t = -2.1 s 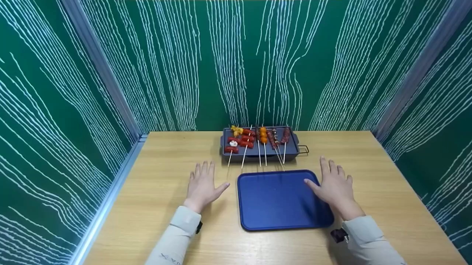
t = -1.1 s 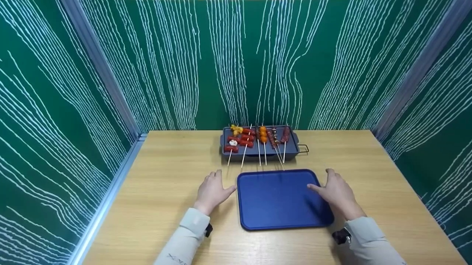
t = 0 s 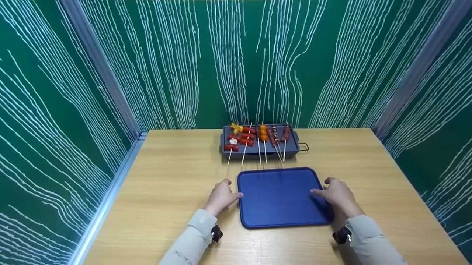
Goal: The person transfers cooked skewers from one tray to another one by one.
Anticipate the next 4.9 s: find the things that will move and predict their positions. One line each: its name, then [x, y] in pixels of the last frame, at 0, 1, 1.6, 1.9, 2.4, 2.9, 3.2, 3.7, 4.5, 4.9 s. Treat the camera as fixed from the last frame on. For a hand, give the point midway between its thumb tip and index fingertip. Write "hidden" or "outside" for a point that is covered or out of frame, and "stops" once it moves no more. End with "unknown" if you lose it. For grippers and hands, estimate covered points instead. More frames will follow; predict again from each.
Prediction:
blue plastic tray: [284, 197] [284, 197] [284, 197] [284, 197] [283, 197] [282, 198] [280, 198] [276, 199] [267, 199] [264, 198]
left hand: [246, 187] [249, 193] [247, 194] [247, 193] [246, 192] [245, 193] [243, 192] [238, 191] [232, 191] [229, 190]
right hand: [329, 187] [331, 190] [332, 188] [332, 187] [332, 187] [331, 190] [330, 191] [326, 193] [317, 193] [314, 193]

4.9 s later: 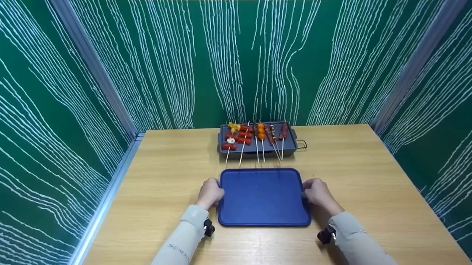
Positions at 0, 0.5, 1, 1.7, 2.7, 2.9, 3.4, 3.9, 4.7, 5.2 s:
right hand: [313, 191] [309, 188] [309, 189] [309, 189] [309, 178] [309, 175] [307, 168] [305, 162] [303, 155] [299, 153]

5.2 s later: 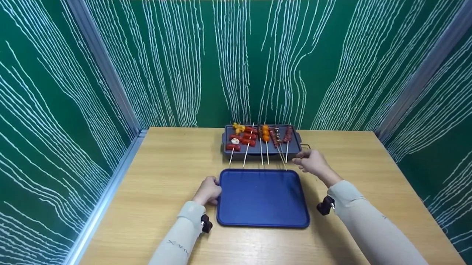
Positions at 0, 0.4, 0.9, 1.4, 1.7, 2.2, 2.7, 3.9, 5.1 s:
right hand: [304, 157] [302, 157] [298, 158] [296, 157] [295, 155] [292, 154] [297, 157] stops

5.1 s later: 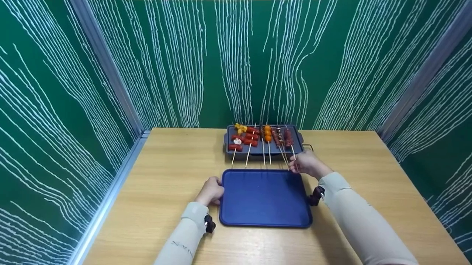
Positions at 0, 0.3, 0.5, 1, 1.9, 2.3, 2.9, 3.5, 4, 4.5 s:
dark red meat chunk skewer: [290, 142] [290, 142] [290, 143] [291, 144] [295, 148] [298, 150] [299, 154] [301, 161] [300, 168] [299, 180]
right hand: [301, 160] [302, 162] [302, 162] [304, 163] [307, 170] [308, 171] [310, 178] [313, 185] [313, 195] [314, 207]

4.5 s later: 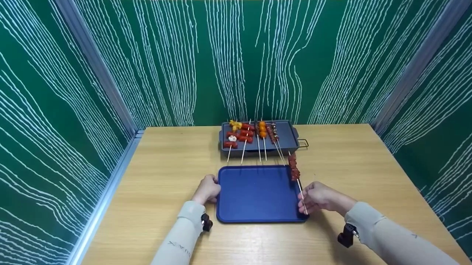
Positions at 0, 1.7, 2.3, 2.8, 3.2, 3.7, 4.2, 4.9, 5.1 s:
dark red meat chunk skewer: [295, 174] [291, 183] stops
right hand: [310, 201] [305, 204] [307, 204] [307, 200] [307, 192] [304, 183] [303, 173] [301, 163] [300, 161]

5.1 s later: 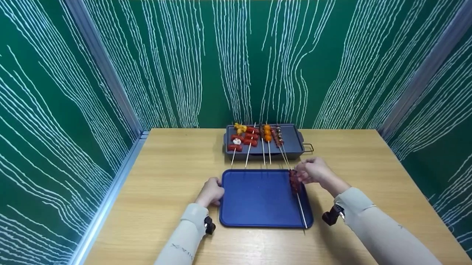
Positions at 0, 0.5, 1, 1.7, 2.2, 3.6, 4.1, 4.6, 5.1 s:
right hand: [305, 166] [303, 161] [302, 159] [299, 156] [298, 155] [292, 155] [290, 154] [294, 157] [297, 158]

